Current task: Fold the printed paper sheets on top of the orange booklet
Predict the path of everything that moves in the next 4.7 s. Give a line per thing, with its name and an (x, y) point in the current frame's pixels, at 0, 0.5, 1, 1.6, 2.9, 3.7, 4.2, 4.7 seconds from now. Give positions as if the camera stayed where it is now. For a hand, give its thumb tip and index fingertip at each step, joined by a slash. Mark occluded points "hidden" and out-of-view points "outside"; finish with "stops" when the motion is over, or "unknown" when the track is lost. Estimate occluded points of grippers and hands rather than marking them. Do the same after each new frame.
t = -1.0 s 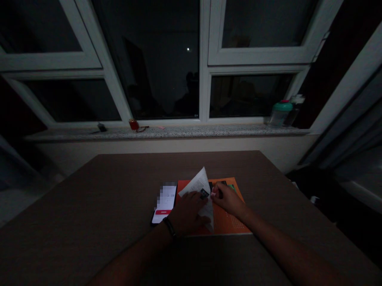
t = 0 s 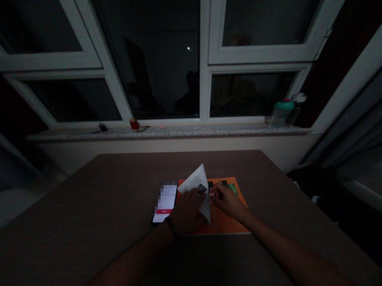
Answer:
left hand: (205, 218)/(207, 195) (207, 224)/(208, 196) (207, 225)/(208, 197) (209, 222)/(211, 199) (207, 217)/(209, 197) (204, 216)/(210, 200) (206, 215)/(211, 201) (205, 218)/(211, 199)
right hand: (213, 197)/(211, 195) (212, 202)/(215, 200) (212, 203)/(214, 202) (212, 206)/(215, 204) (212, 216)/(216, 212) (212, 207)/(216, 205) (213, 219)/(215, 215) (213, 199)/(216, 198)

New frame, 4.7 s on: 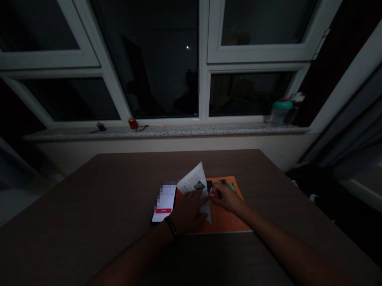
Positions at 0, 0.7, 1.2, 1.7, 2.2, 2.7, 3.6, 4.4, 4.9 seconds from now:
printed paper sheet folded into a triangle: (197, 186) (198, 188) (198, 189) (199, 193) (199, 196) (199, 201) (199, 202) (199, 216) (199, 217)
left hand: (204, 217)/(210, 198) (210, 220)/(210, 202) (207, 221)/(209, 197) (206, 218)/(211, 201) (207, 218)/(211, 202) (206, 216)/(209, 204) (205, 216)/(209, 203) (206, 216)/(206, 209) (206, 216)/(206, 210)
right hand: (212, 199)/(215, 197) (212, 209)/(213, 206) (211, 202)/(214, 200) (212, 199)/(214, 198) (212, 201)/(212, 200) (214, 201)/(210, 200) (215, 195)/(211, 195) (217, 206)/(212, 206) (215, 196)/(211, 195)

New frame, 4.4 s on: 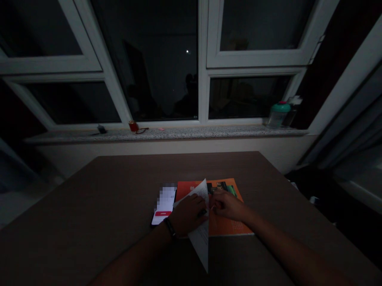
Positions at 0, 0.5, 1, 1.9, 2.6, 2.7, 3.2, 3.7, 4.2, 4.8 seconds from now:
printed paper sheet folded into a triangle: (199, 218) (199, 220) (199, 221) (200, 226) (197, 233) (197, 234) (196, 233) (196, 234) (190, 237) (190, 237)
left hand: (206, 218)/(206, 212) (206, 219)/(206, 212) (206, 220)/(209, 203) (208, 221)/(212, 204) (207, 221)/(210, 211) (207, 222)/(209, 211) (206, 217)/(211, 206) (205, 216)/(209, 205) (206, 218)/(208, 213) (205, 218)/(210, 207)
right hand: (217, 209)/(212, 209) (215, 198)/(211, 197) (217, 203)/(214, 203) (218, 201)/(217, 200) (216, 209)/(212, 209) (215, 206)/(211, 205) (215, 200)/(212, 200) (214, 200)/(212, 199) (216, 205)/(214, 205) (216, 194)/(215, 195)

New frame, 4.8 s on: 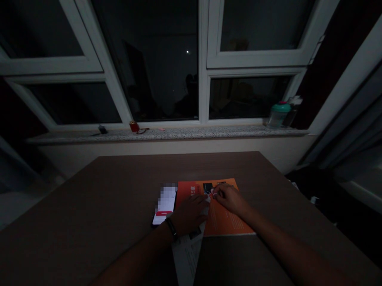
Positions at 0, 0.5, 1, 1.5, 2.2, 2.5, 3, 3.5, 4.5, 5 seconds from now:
printed paper sheet folded into a triangle: (190, 237) (190, 237) (188, 239) (188, 238) (217, 223) (215, 211) (215, 206) (217, 200) stops
left hand: (206, 218)/(211, 207) (206, 218)/(212, 207) (207, 220)/(214, 209) (206, 219)/(213, 211) (205, 215)/(205, 195) (207, 219)/(204, 196) (206, 212)/(201, 194) (202, 208)/(201, 194) (205, 212)/(208, 209) (205, 211)/(208, 210)
right hand: (216, 194)/(215, 195) (217, 199)/(217, 199) (214, 199)/(218, 199) (219, 190)/(221, 192) (217, 202)/(217, 201) (217, 208)/(214, 206) (215, 205)/(208, 204) (215, 230)/(204, 205) (216, 212)/(211, 208) (216, 215)/(210, 212)

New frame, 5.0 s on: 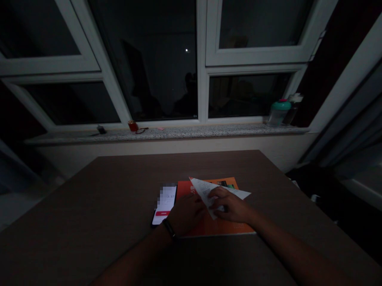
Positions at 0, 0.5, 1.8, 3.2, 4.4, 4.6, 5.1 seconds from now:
printed paper sheet folded into a triangle: (216, 197) (216, 197) (217, 203) stops
left hand: (205, 211)/(208, 210) (206, 212)/(207, 211) (206, 215)/(205, 215) (202, 208)/(199, 199) (206, 213)/(204, 198) (204, 211)/(200, 198) (204, 211)/(199, 199)
right hand: (216, 214)/(211, 211) (215, 216)/(212, 213) (219, 220)/(219, 221) (212, 208)/(210, 207) stops

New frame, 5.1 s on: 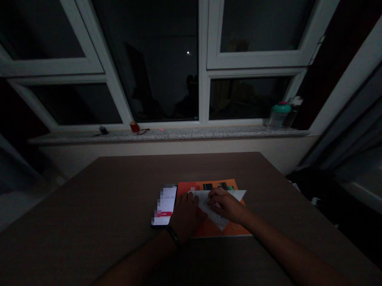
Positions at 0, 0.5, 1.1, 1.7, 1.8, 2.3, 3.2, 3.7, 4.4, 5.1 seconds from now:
printed paper sheet folded into a triangle: (218, 206) (216, 208) (214, 211) (210, 217) (209, 218) (207, 220) (193, 223) (190, 224) (191, 224) (196, 217)
left hand: (204, 213)/(199, 200) (207, 217)/(205, 201) (202, 214)/(203, 198) (197, 212)/(202, 198) (193, 212)/(202, 198) (201, 215)/(205, 205) (204, 215)/(206, 208) (201, 215)/(205, 212) (201, 216)/(205, 210) (204, 215)/(208, 201)
right hand: (213, 208)/(209, 207) (216, 206)/(211, 201) (222, 198)/(217, 196) (221, 199)/(216, 198) (221, 199)/(216, 199) (219, 200)/(216, 200) (218, 194)/(214, 193) (217, 196)/(214, 198) (217, 196)/(215, 198) (217, 200)/(213, 201)

